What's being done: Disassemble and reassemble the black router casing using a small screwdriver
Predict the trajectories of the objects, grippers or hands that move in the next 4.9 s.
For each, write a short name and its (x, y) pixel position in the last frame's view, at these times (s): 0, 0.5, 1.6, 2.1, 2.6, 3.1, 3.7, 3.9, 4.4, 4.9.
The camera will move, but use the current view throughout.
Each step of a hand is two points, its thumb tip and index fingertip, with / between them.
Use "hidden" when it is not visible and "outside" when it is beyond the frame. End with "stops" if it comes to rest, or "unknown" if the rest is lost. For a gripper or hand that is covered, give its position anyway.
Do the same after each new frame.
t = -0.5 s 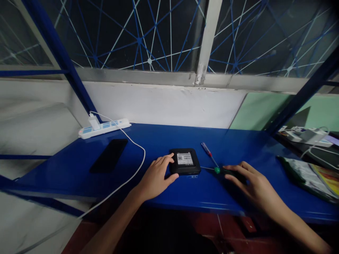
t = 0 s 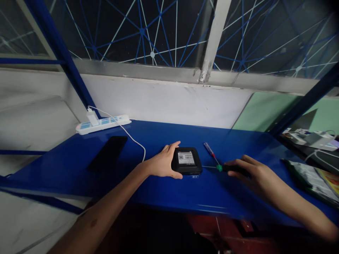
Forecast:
green and black screwdriver: (226, 169) (225, 168) (222, 173) (228, 173) (239, 156) stops
left hand: (182, 181)/(180, 142) (183, 181)/(181, 142) (182, 181)/(181, 144) (182, 181)/(182, 143) (183, 180)/(182, 144) (183, 177)/(180, 144) (183, 177)/(182, 146) (182, 178)/(183, 149) (182, 181)/(183, 148) (183, 183)/(180, 150)
right hand: (230, 172)/(225, 166) (230, 172)/(225, 167) (226, 177)/(223, 174) (234, 177)/(232, 172) (238, 159)/(244, 158) (191, 170)/(189, 148) (193, 178)/(189, 142) (192, 179)/(189, 142) (192, 184)/(188, 146) (190, 180)/(188, 150)

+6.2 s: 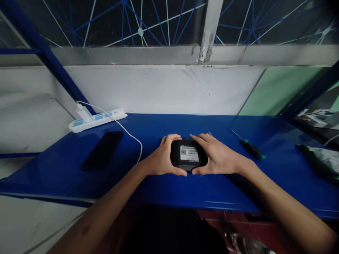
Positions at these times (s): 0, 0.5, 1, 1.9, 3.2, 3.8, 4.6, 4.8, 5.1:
black router cover with label and metal plate: (189, 155) (188, 153) (200, 135) (194, 143) (198, 137) (197, 135) (196, 138) (197, 140) (185, 128)
router base with green circuit board: hidden hidden (191, 158) (169, 150) (158, 154) stops
left hand: (185, 177)/(181, 137) (185, 170)/(178, 136) (187, 174)/(178, 133) (178, 166)/(177, 129) (203, 155)/(197, 117) (198, 149)/(193, 117) (192, 152)/(191, 118) (193, 155)/(195, 123) (184, 145)/(179, 111)
right hand: (194, 174)/(189, 136) (193, 174)/(187, 135) (201, 152)/(202, 120) (196, 161)/(196, 127) (197, 166)/(201, 117) (199, 157)/(205, 116) (200, 156)/(203, 118) (202, 159)/(203, 119) (208, 133)/(207, 120)

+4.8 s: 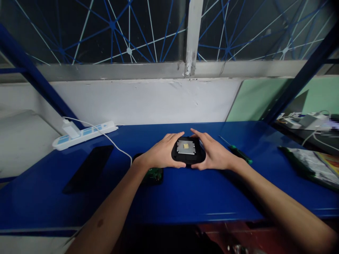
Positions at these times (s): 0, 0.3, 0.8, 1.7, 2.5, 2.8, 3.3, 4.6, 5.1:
black router cover with label and metal plate: (187, 150) (175, 139) (184, 179) (187, 167) (189, 170) stops
small screwdriver with clear purple and red handle: hidden (212, 160) (201, 144) (206, 130) (199, 142) (198, 143) (199, 146) stops
left hand: (185, 166)/(184, 132) (174, 156)/(168, 123) (182, 204)/(181, 156) (188, 190)/(183, 151) (193, 194)/(186, 152) (193, 193)/(187, 153) stops
right hand: (194, 169)/(191, 129) (197, 142)/(196, 129) (202, 147)/(197, 139) (203, 134)/(206, 117) (196, 142)/(200, 126) (197, 143)/(200, 130) (201, 136)/(204, 133) (197, 141)/(195, 131) (196, 142)/(194, 135)

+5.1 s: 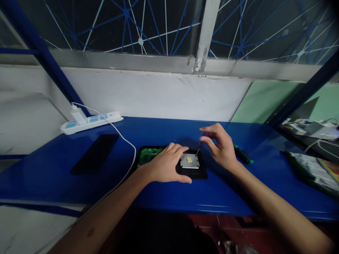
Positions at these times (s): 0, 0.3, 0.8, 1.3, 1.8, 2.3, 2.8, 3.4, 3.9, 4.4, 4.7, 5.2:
right hand: (201, 137)/(199, 130) (206, 135)/(202, 124) (206, 135)/(202, 124) (199, 139)/(201, 126) (208, 134)/(203, 125) (210, 133)/(205, 125) (204, 136)/(203, 129) (205, 135)/(202, 129) (206, 134)/(202, 128) (204, 136)/(202, 126) (209, 133)/(205, 123) (210, 133)/(204, 123)

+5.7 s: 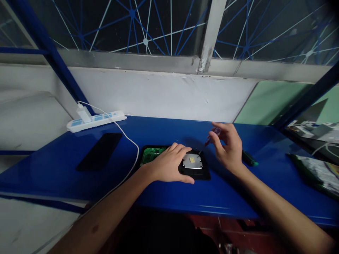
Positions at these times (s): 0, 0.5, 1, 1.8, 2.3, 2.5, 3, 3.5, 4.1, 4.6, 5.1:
small screwdriver with clear purple and red handle: (209, 140) (209, 137) (207, 135) (210, 145) (207, 147) (207, 148) (205, 148) (208, 149) stops
left hand: (194, 186)/(193, 151) (193, 182)/(191, 148) (196, 159)/(196, 149) (192, 154)/(190, 148) (188, 183)/(188, 152) (188, 188)/(190, 155) stops
right hand: (212, 134)/(212, 124) (213, 130)/(215, 123) (211, 130)/(213, 125) (208, 136)/(208, 128) (205, 140)/(205, 131) (205, 140)/(205, 131) (208, 141)/(205, 133) (205, 142)/(208, 138) (212, 136)/(209, 136) (215, 136)/(209, 138) (215, 139)/(211, 140)

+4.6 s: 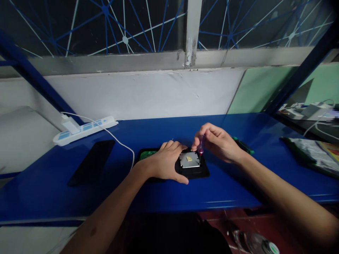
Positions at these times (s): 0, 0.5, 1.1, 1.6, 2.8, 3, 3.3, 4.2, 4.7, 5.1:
right hand: (208, 131)/(202, 134) (208, 135)/(204, 135) (209, 132)/(201, 134) (215, 127)/(202, 137) (213, 127)/(204, 134) (208, 132)/(200, 134) (213, 127)/(203, 136) (205, 132)/(196, 134) (206, 130)/(197, 132) (207, 134)/(201, 134)

